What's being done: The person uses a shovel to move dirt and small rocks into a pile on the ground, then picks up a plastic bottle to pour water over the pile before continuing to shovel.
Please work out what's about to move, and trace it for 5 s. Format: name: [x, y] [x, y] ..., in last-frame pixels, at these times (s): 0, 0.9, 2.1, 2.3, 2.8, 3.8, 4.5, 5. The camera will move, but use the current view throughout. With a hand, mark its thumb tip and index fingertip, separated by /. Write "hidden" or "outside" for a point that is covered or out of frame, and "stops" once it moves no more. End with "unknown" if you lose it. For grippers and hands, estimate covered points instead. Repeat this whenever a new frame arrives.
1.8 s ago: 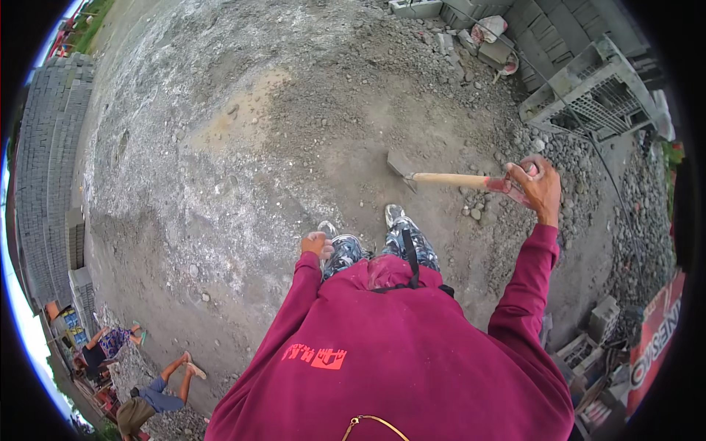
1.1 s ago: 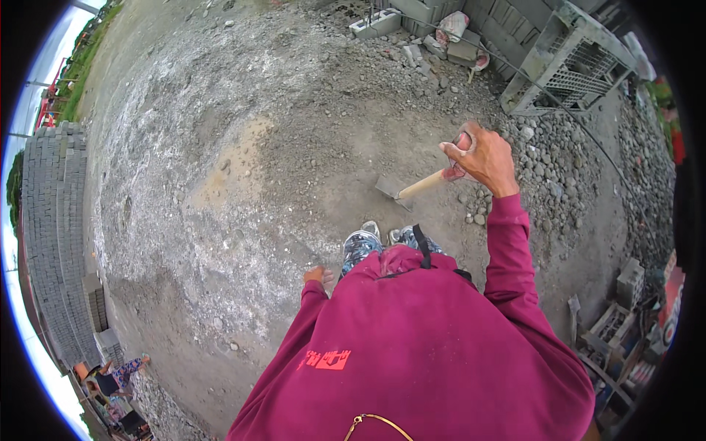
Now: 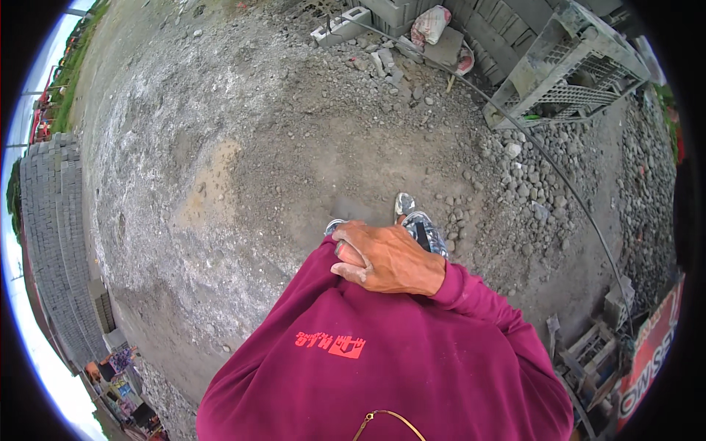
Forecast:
shovel with wooden shaft and red D-grip: [349, 252] [393, 87] [466, 77] [435, 69] [474, 70] [466, 84] [469, 94] [490, 95]
left hand: [354, 208]/[356, 212] [394, 84]/[385, 89] [476, 90]/[461, 95] [428, 70]/[413, 75] [475, 78]/[476, 82] [461, 85]/[458, 89] [475, 105]/[454, 108] [491, 104]/[489, 110]
right hand: [344, 266]/[347, 235] [468, 135]/[460, 134] [553, 110]/[550, 118] [497, 87]/[494, 92] [528, 87]/[533, 93] [531, 95]/[535, 102] [557, 143]/[556, 152] [571, 102]/[578, 116]

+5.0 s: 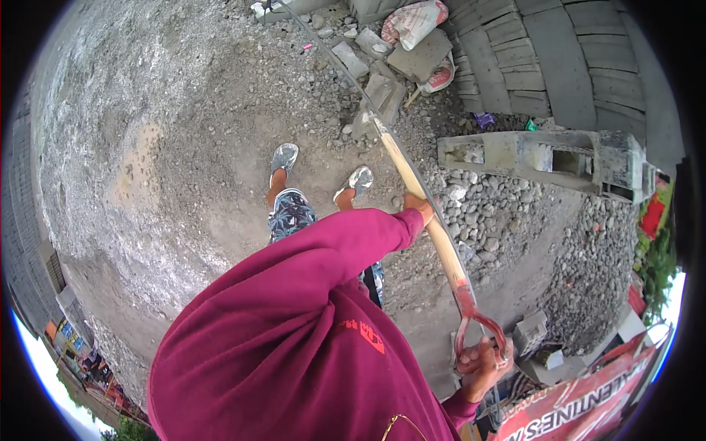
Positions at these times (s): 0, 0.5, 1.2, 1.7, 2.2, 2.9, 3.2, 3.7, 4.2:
shovel with wooden shaft and red D-grip: [428, 215] [425, 208] [392, 214] [385, 205] [351, 168] [373, 203] [374, 199] [386, 216] [385, 222]
left hand: [435, 193]/[430, 199] [433, 190]/[419, 185] [399, 208]/[379, 197] [397, 194]/[381, 192] [358, 148]/[346, 146] [382, 186]/[361, 184] [380, 176]/[365, 173] [400, 208]/[379, 203] [399, 214]/[384, 210]
right hand: [492, 339]/[491, 346] [479, 359]/[474, 360] [434, 328]/[425, 336] [427, 324]/[427, 328] [388, 261]/[387, 266] [427, 323]/[424, 325] [415, 294]/[413, 302] [439, 340]/[431, 349] [427, 336]/[420, 345]

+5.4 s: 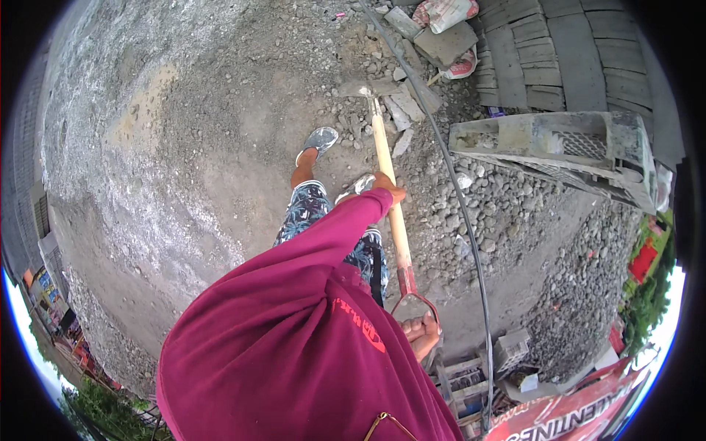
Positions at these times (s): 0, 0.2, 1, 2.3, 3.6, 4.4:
shovel with wooden shaft and red D-grip: [393, 201] [397, 221] [387, 152] [424, 254] [316, 223] [305, 244]
left hand: [400, 189]/[382, 180] [405, 213]/[387, 208] [393, 134]/[392, 143] [435, 239]/[429, 244] [319, 178]/[318, 183] [312, 246]/[309, 247]
right hand: [433, 316]/[424, 326] [446, 332]/[439, 341] [477, 229]/[489, 233] [475, 346]/[475, 356] [367, 360]/[367, 344] [321, 337]/[317, 335]

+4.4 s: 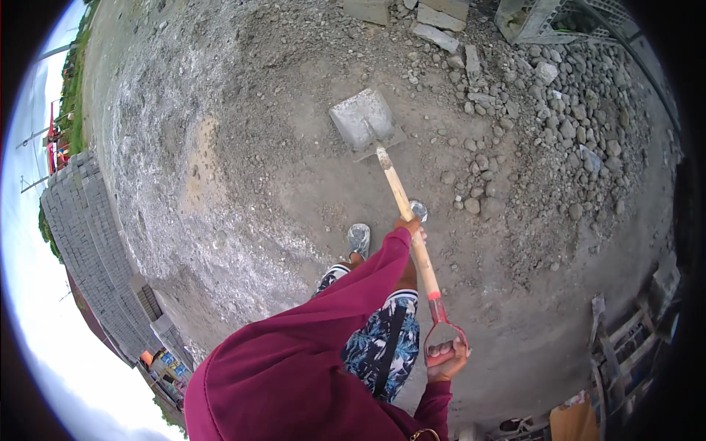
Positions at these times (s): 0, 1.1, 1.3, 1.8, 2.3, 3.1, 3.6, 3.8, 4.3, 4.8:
shovel with wooden shaft and red D-grip: [406, 212] [385, 85] [394, 88] [382, 77] [328, 145] [332, 121] [365, 78] [381, 86] [362, 74] [307, 134]
left hand: [420, 218]/[417, 222] [403, 97]/[402, 108] [394, 77]/[392, 88] [370, 59]/[370, 65] [318, 124]/[320, 128] [365, 137]/[366, 144] [380, 77]/[386, 85] [372, 81]/[377, 94] [348, 64]/[350, 70] [297, 121]/[299, 127]
right hand: [459, 342]/[454, 341] [445, 159]/[444, 157] [467, 171]/[466, 171] [517, 157]/[518, 165] [455, 267]/[478, 246] [405, 213]/[414, 201] [450, 114]/[449, 111] [480, 139]/[479, 141] [489, 93]/[493, 102] [455, 215]/[475, 194]

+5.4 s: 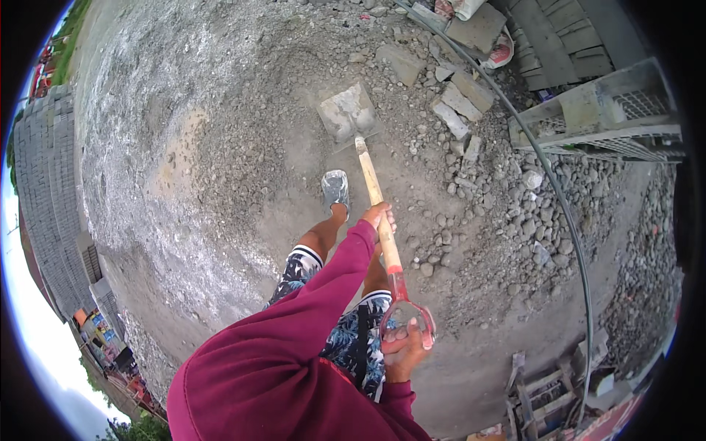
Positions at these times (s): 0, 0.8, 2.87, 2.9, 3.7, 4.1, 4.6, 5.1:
shovel with wooden shaft and red D-grip: [381, 214] [379, 125] [372, 190] [371, 186] [359, 95] [383, 98] [382, 100] [328, 132]
left hand: [390, 205]/[390, 208] [388, 126]/[388, 131] [379, 187]/[377, 192] [381, 184]/[378, 189] [368, 110]/[366, 115] [392, 107]/[390, 114] [384, 74]/[383, 78] [302, 91]/[299, 98]
right hand: [415, 323]/[411, 327] [437, 200]/[438, 191] [399, 302]/[404, 291] [398, 285]/[403, 275] [383, 175]/[395, 167] [416, 181]/[418, 179] [436, 193]/[432, 193] [422, 235]/[436, 241]

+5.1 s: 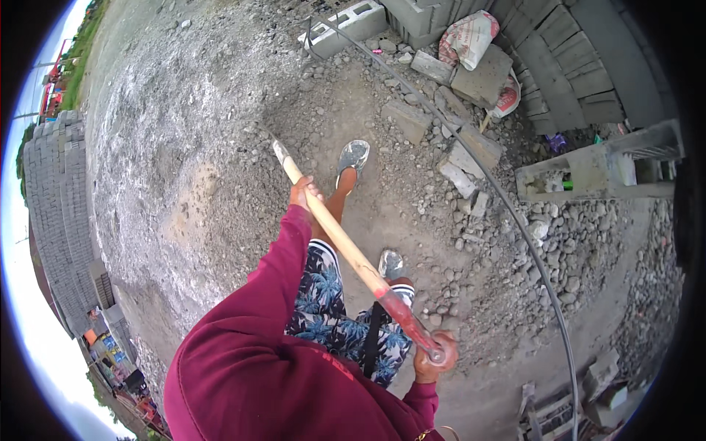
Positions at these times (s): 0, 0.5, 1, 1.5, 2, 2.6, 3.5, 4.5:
shovel with wooden shaft and red D-grip: [336, 234] [333, 324] [209, 288] [187, 302] [192, 371] [156, 291] [226, 367] [243, 385]
left hand: [309, 177]/[307, 184] [314, 274]/[318, 275] [207, 242]/[215, 240] [202, 278]/[207, 278] [209, 346]/[212, 346] [163, 269]/[170, 268] [236, 340]/[242, 342] [254, 361]/[260, 363]
right hand: [420, 334]/[432, 338] [456, 423]/[471, 420] [260, 383]/[233, 370] [205, 369]/[186, 354] outside/[195, 427] [159, 326]/[162, 326] [244, 440]/[250, 432] outside

